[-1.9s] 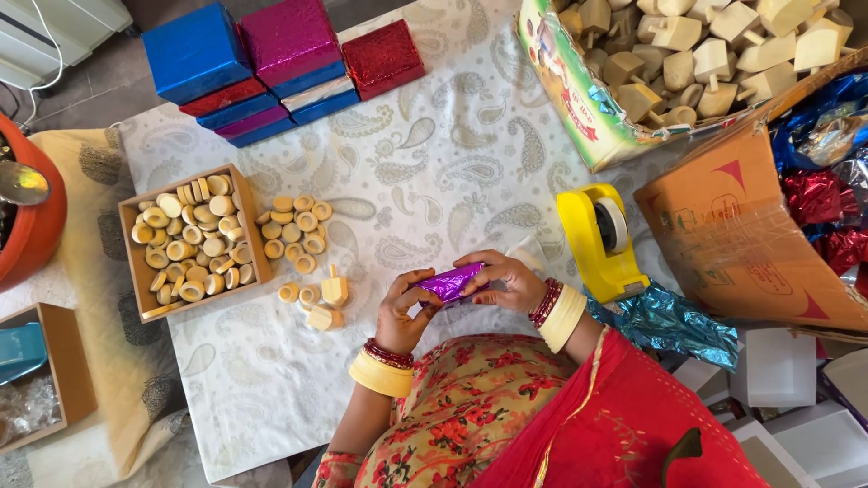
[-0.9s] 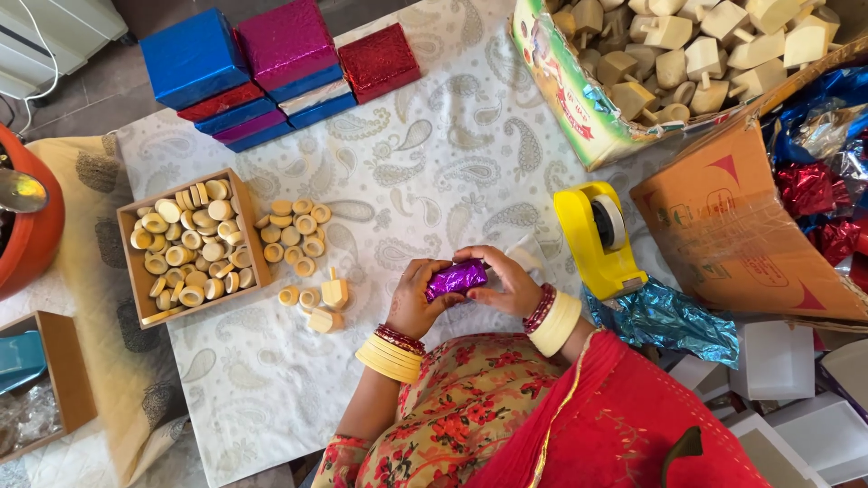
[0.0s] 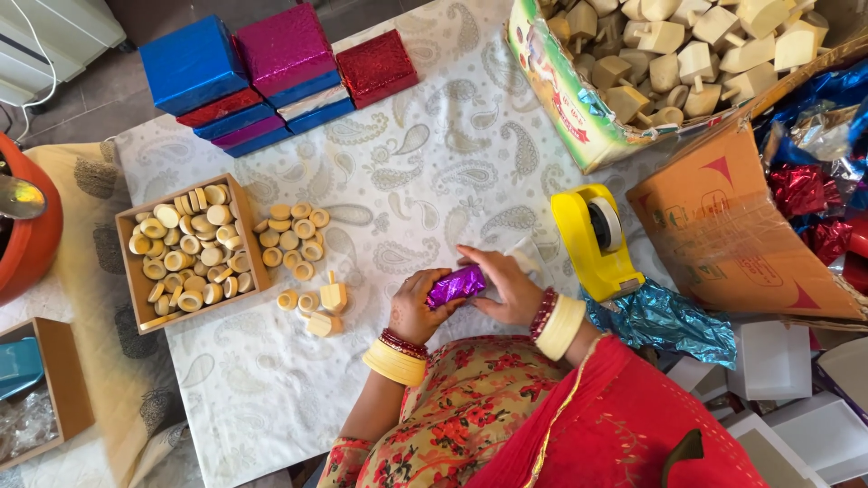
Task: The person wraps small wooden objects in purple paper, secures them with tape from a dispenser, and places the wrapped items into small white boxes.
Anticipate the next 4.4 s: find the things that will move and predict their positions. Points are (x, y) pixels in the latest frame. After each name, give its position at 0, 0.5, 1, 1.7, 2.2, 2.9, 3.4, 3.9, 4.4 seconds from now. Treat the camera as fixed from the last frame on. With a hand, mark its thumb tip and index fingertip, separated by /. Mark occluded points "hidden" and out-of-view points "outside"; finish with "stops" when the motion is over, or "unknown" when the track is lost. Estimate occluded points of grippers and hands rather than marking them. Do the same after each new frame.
purple foil-wrapped box: (456, 286) (407, 252) (425, 228) (422, 233) (442, 238) stops
left hand: (462, 299)/(446, 270) (410, 254)/(384, 239) (428, 233)/(405, 216) (427, 235)/(401, 220) (443, 243)/(421, 226) stops
right hand: (474, 300)/(460, 247) (636, 258)/(649, 243) (633, 268)/(640, 262) (643, 301)/(659, 295) (567, 315)/(580, 302) (460, 239)/(473, 224) (453, 234)/(466, 222) (456, 237)/(467, 217) (472, 234)/(479, 199)

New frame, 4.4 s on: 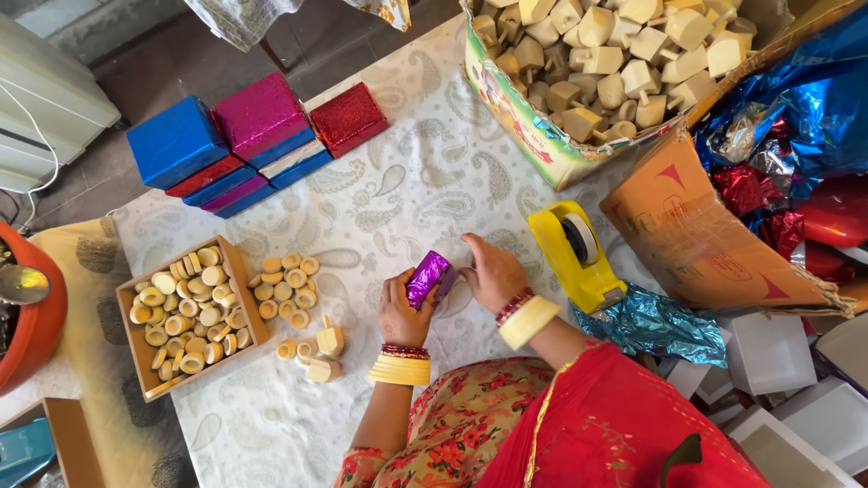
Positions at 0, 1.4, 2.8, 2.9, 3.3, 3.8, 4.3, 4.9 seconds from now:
purple foil-wrapped box: (431, 278) (426, 280) (436, 278) (436, 278) (433, 278) (428, 280) (416, 289) (417, 302)
left hand: (434, 286)/(411, 269) (416, 308)/(408, 297) (442, 308)/(429, 298) (442, 307)/(428, 296) (439, 310)/(427, 299) (425, 308)/(408, 297) (407, 292)/(384, 293) (443, 320)/(415, 285)
right hand: (462, 271)/(464, 237) (613, 276)/(618, 274) (488, 318)/(494, 302) (460, 305)/(465, 289) (440, 290)/(443, 268) (432, 300)/(452, 268) (538, 288)/(545, 268) (613, 287)/(620, 277)

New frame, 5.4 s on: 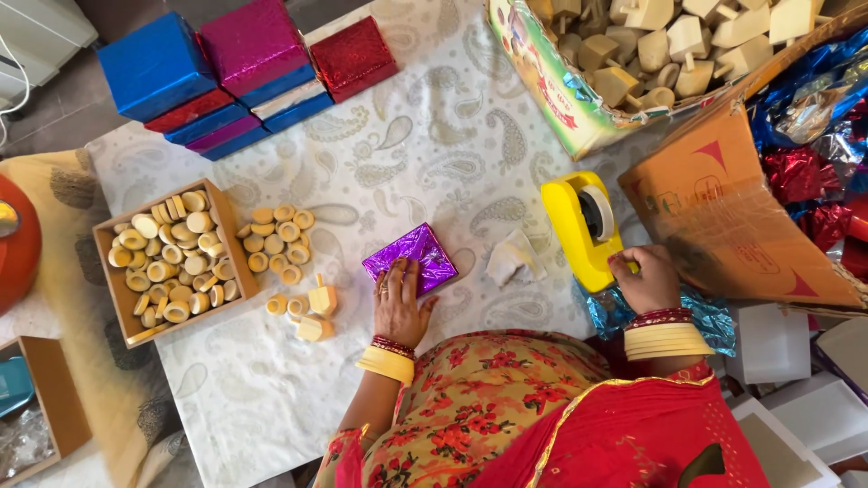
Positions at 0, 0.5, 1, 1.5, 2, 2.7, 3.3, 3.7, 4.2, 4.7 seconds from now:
purple foil-wrapped box: (411, 263) (410, 257) (403, 243) (406, 245) (407, 244) (402, 249) (416, 251) (411, 244) (426, 250) (412, 246)
left hand: (430, 290)/(417, 261) (439, 281)/(421, 254) (433, 266)/(415, 240) (433, 270)/(417, 240) (428, 279)/(407, 247) (432, 278)/(412, 254) (426, 276)/(384, 258) (336, 285)/(343, 260) (374, 254)/(379, 241) (421, 259)/(399, 228)
right hand: (611, 261)/(620, 261) (610, 257)/(619, 251) (619, 286)/(637, 269) (593, 317)/(606, 301) (440, 260)/(447, 244) (422, 234)/(420, 199) (427, 239)/(439, 197) (468, 234)/(449, 219) (446, 244)/(446, 205) (427, 253)/(414, 220)

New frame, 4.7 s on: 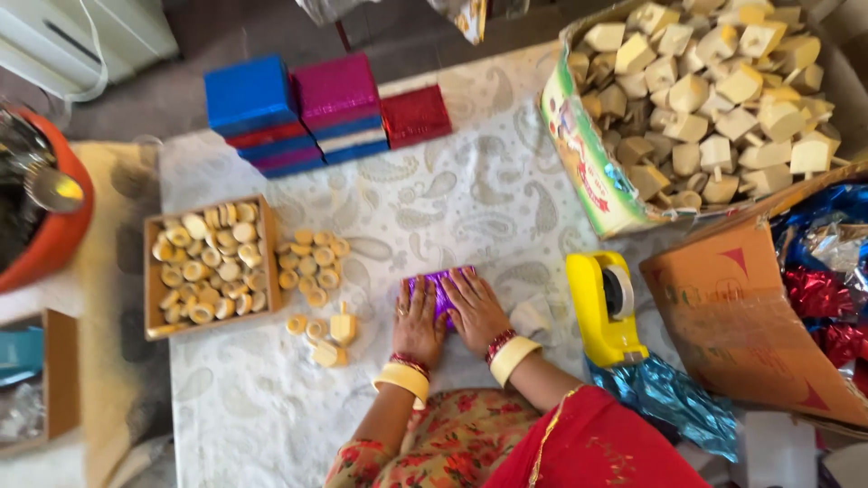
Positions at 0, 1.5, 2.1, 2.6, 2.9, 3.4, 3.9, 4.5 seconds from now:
purple foil-wrapped box: (438, 297) (422, 87) (267, 72) (418, 65) (426, 112) (414, 105) stops
left hand: (442, 311)/(429, 278) (454, 324)/(431, 314) (426, 312)/(427, 315) (429, 319)/(428, 316) (431, 318)/(430, 314) (458, 329)/(436, 311) (458, 321)/(441, 311) (444, 323)/(425, 300)
right hand: (452, 306)/(446, 273) (475, 93)/(474, 90) (302, 74)/(326, 59) (469, 75)/(476, 68) (464, 111)/(470, 107) (451, 128)/(453, 92) (450, 128)/(448, 92) (453, 291)/(448, 267)

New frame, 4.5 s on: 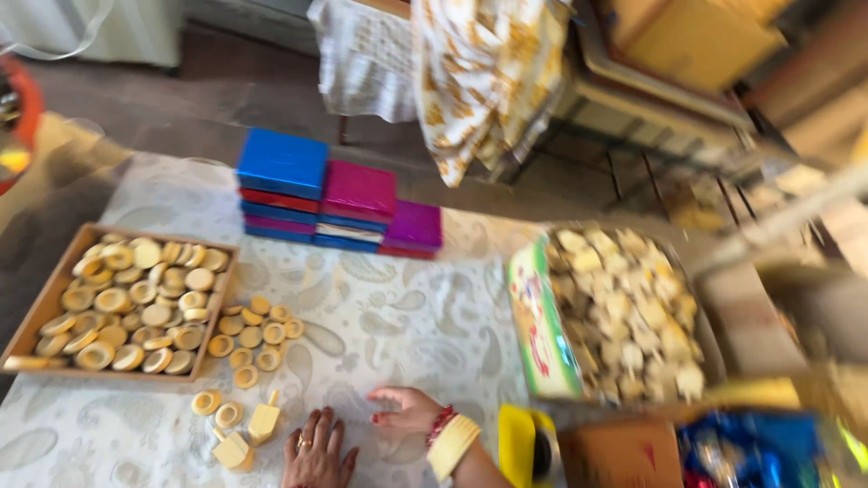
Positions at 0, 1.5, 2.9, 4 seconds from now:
white rectangular box lid: hidden outside outside (386, 417)
white square box tray: hidden outside outside (456, 381)
left hand: (355, 449)/(340, 416) (367, 446)/(349, 425) (329, 460)/(317, 442) (366, 461)/(349, 444)
right hand: (377, 414)/(378, 384) outside outside (444, 480)/(441, 461)

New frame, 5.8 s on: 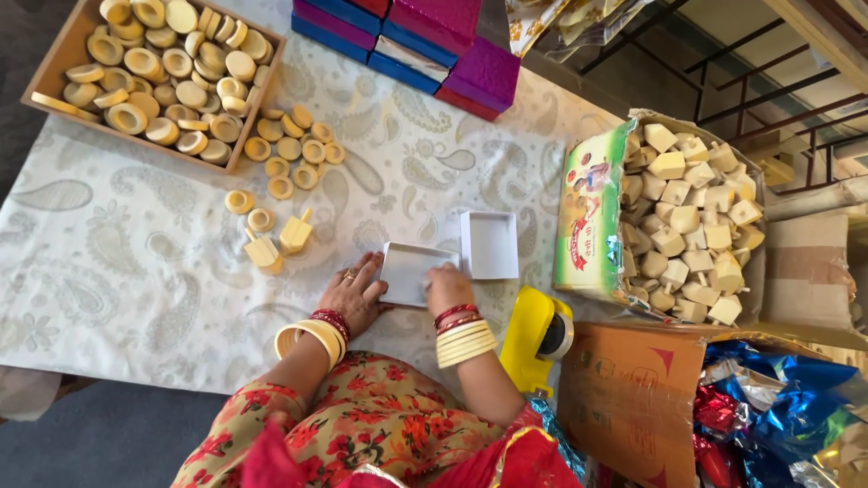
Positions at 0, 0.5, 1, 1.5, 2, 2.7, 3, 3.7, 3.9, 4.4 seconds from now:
small white cloth: (434, 277) (410, 283) (404, 269) (398, 253) (427, 264) (396, 288) (434, 282) (489, 271) (443, 269) (410, 264)
white rectangular box lid: (418, 275) (420, 275) (415, 273) (419, 275) (416, 277) (421, 275) (419, 280) (395, 267) (391, 264) (369, 275)
left hand: (383, 305)/(382, 287) (384, 305)/(382, 287) (385, 304)/(380, 281) (383, 304)/(381, 286) (387, 304)/(384, 285) (381, 299)/(386, 273) (386, 301)/(382, 285) (361, 249)/(366, 257) (346, 237)/(368, 246) (324, 253)/(342, 259)
right hand: (424, 285)/(419, 276) (415, 294)/(406, 289) (391, 286)/(387, 280) (399, 269)/(399, 259) (435, 271)/(427, 263) (407, 320)/(396, 305) (438, 314)/(420, 306) (480, 280)/(487, 266) (442, 280)/(446, 265) (387, 290)/(414, 247)

